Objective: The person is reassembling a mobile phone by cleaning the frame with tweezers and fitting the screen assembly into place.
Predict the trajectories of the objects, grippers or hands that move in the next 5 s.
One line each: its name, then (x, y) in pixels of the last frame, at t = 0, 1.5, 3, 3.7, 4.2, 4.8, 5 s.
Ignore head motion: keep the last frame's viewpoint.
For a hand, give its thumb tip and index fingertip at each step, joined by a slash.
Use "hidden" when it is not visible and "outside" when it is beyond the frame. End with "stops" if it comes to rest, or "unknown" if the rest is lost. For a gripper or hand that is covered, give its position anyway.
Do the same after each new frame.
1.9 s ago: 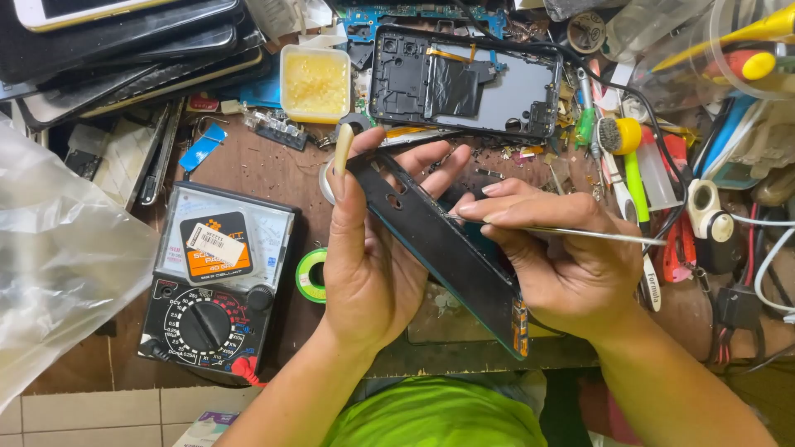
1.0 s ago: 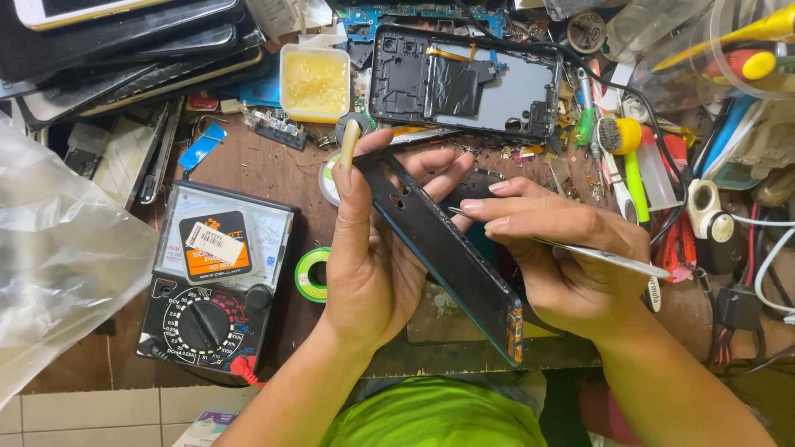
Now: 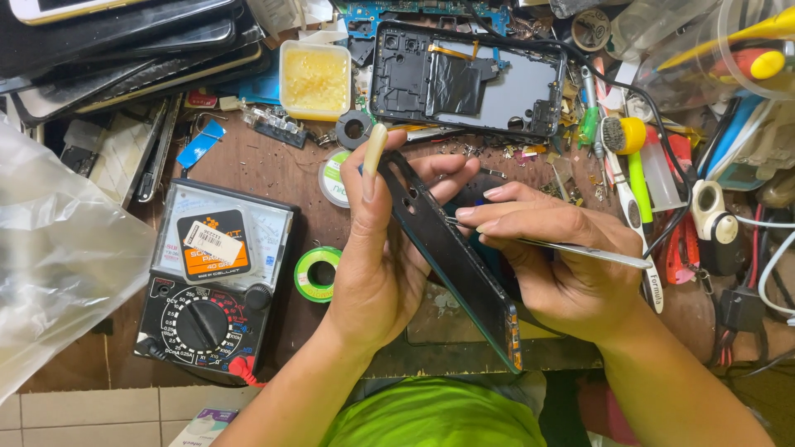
black phone back cover with blue rim: (451, 258) (445, 263) (443, 270) stops
metal tweezers: (550, 243) (553, 258) (562, 241) stops
left hand: (374, 182)/(399, 145) (361, 177)/(404, 142) (352, 172)/(405, 143) (353, 174)/(407, 145) stops

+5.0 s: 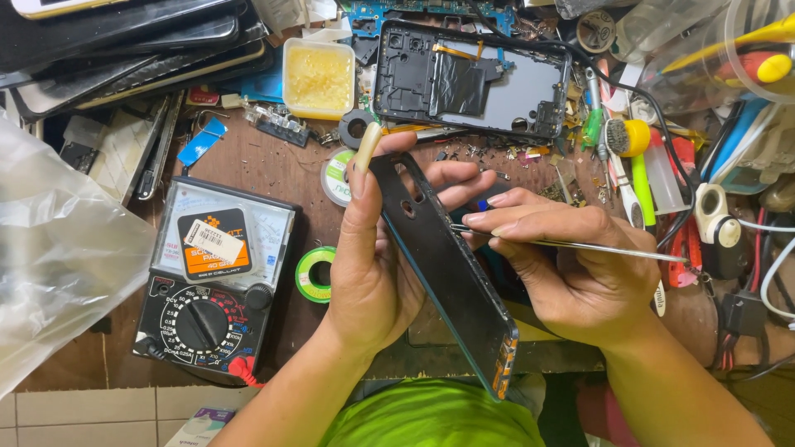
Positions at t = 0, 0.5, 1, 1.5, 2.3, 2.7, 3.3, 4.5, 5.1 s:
black phone back cover with blue rim: (446, 273) (447, 273) (450, 273) (451, 273) (450, 273) (451, 273) (446, 270) (460, 287) (455, 289)
metal tweezers: (569, 243) (568, 243) (568, 240) (567, 241) (566, 242) (565, 244) (581, 226) (572, 194) (564, 200)
left hand: (360, 179)/(413, 145) (365, 180)/(412, 146) (373, 185)/(410, 147) (376, 185)/(413, 147) (374, 182)/(409, 147) (369, 181)/(407, 146) (358, 174)/(409, 143) (405, 209)/(437, 157) (383, 191)/(432, 157)
right hand: (499, 235)/(506, 232) (500, 238)/(507, 232) (500, 235)/(507, 229) (497, 233)/(505, 230) (497, 236)/(505, 234) (499, 238)/(504, 232) (505, 230)/(513, 221) (491, 235)/(560, 230) (495, 234)/(544, 225)

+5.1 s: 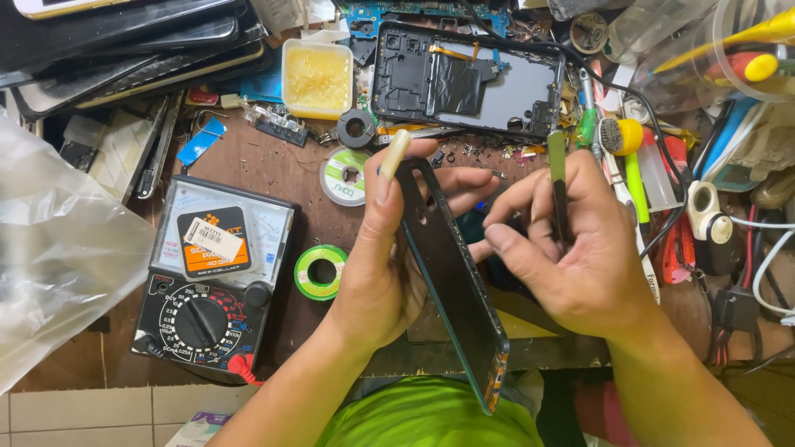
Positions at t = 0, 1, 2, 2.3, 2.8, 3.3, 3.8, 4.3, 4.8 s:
black phone back cover with blue rim: (453, 283) (420, 264) (460, 289) (469, 293) (470, 294) (471, 293) (470, 300) (459, 293) (452, 291)
metal tweezers: (559, 192) (592, 223) stops
phone screen assembly with battery: (499, 271) (516, 277) (537, 279) (513, 270) (500, 272) (485, 276) (477, 290) (466, 288) (468, 282)
left hand: (383, 187)/(431, 154) (312, 183)/(370, 136) (383, 204)/(403, 164) (394, 207)/(423, 168) (404, 214)/(425, 172) (412, 212)/(422, 174) (421, 217)/(432, 177) (448, 227)/(435, 172) (489, 237)/(445, 182)
right hand: (492, 230)/(540, 220) (510, 322)/(517, 243) (592, 312)/(525, 249) (555, 292)/(507, 238) (543, 306)/(491, 239) (518, 316)/(473, 240) (503, 332)/(469, 242) (486, 339)/(470, 246) (484, 341)/(475, 263)

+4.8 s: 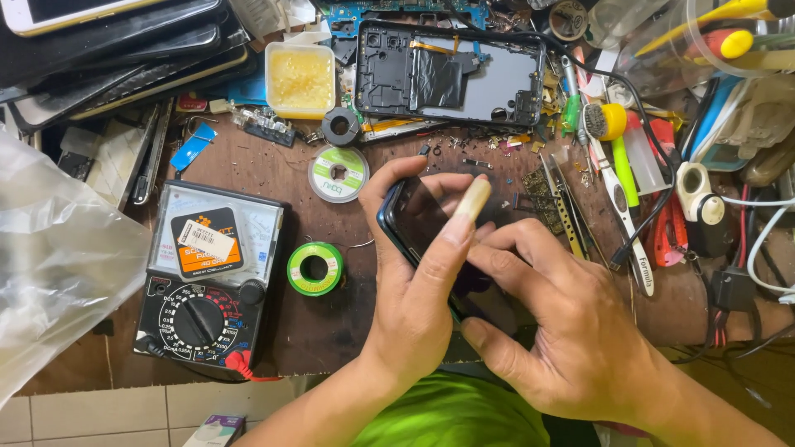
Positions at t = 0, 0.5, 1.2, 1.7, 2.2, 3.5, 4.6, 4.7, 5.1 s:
black phone back cover with blue rim: (435, 276) (435, 276) (447, 261) (446, 251) (437, 247) (436, 241) (438, 236) (437, 235) (440, 241)
phone screen assembly with battery: (450, 267) (443, 272) (451, 261) (446, 248) (437, 247) (436, 241) (438, 236) (437, 235) (440, 241)
left hand: (465, 221)/(423, 170) (439, 222)/(423, 165) (444, 242)/(459, 163) (424, 217)/(435, 197) (387, 228)/(407, 200) (409, 189)/(409, 155) (379, 190)/(394, 167) (379, 190)/(402, 166) (408, 205)/(419, 174)
right hand: (468, 324)/(458, 249) (465, 261)/(460, 243) (480, 255)/(508, 262) (472, 267)/(508, 247) (473, 262)/(483, 237) (476, 234)/(486, 218) (510, 250)/(524, 235) (509, 248)/(523, 236) (484, 244)/(492, 217)

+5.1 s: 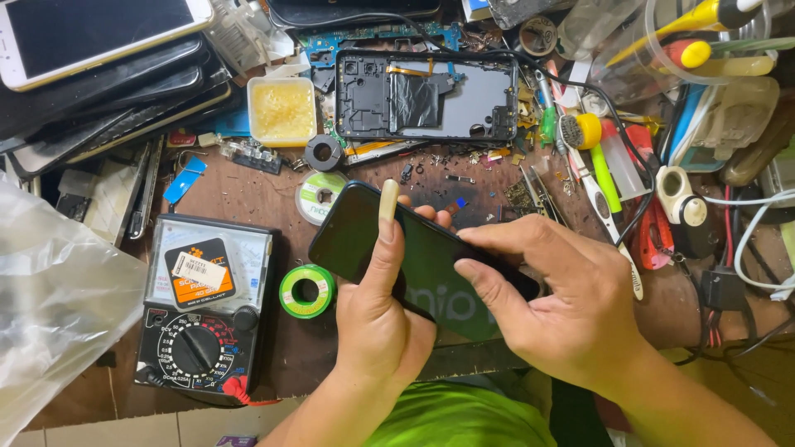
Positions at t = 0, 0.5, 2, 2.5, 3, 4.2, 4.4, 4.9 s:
black phone back cover with blue rim: (422, 261) (420, 271) (416, 260) (418, 260) (390, 268) (417, 267) (416, 272) (418, 277)
phone screen assembly with battery: (422, 261) (420, 271) (416, 260) (421, 259) (422, 251) (462, 223) (467, 223) (493, 212)
left hand: (390, 227)/(402, 195) (403, 231)/(408, 199) (401, 219)/(406, 188) (393, 217)/(401, 185) (329, 201)/(332, 149) (378, 190)/(379, 144) (375, 190)/(377, 145) (341, 205)/(369, 147)
right hand: (463, 263)/(470, 236) (456, 270)/(465, 257) (446, 254)/(451, 230) (452, 250)/(472, 209) (447, 340)/(449, 212) (515, 267)/(461, 236) (490, 271)/(462, 261) (526, 258)/(478, 237)

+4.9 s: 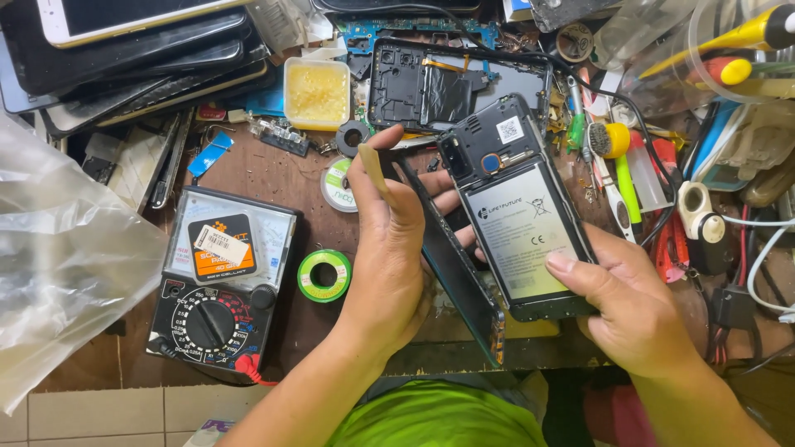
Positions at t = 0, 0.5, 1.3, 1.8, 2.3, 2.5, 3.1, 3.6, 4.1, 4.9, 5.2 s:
black phone back cover with blue rim: (450, 267) (390, 266) (393, 196) (449, 216) (475, 211) (473, 221) (461, 194) (464, 178) (471, 236) (467, 236) (465, 235)
metal tweezers: (573, 207) (573, 207) (573, 207) (573, 207) (573, 207) (624, 221) (691, 151) (649, 207) (597, 197) (589, 181) (576, 193)
phone screen assembly with battery: (518, 211) (540, 239) (474, 245) (519, 272) stops
left hand: (389, 186)/(405, 136) (299, 199)/(338, 134) (306, 94)/(340, 49) (358, 117)/(388, 69) (420, 121)/(442, 73) (412, 130)/(449, 87) (386, 134)/(429, 100) (405, 123)/(442, 109) (397, 140)/(450, 111) stops
right hand: (553, 258)/(503, 234) (559, 309)/(536, 222) (477, 318)/(468, 256) (542, 305)/(542, 239) (601, 227)/(612, 234) (626, 217)/(641, 216) (608, 170)/(652, 126) (569, 216)/(597, 184) (523, 202)/(536, 190) (522, 184)/(529, 183) (508, 200)/(529, 184)

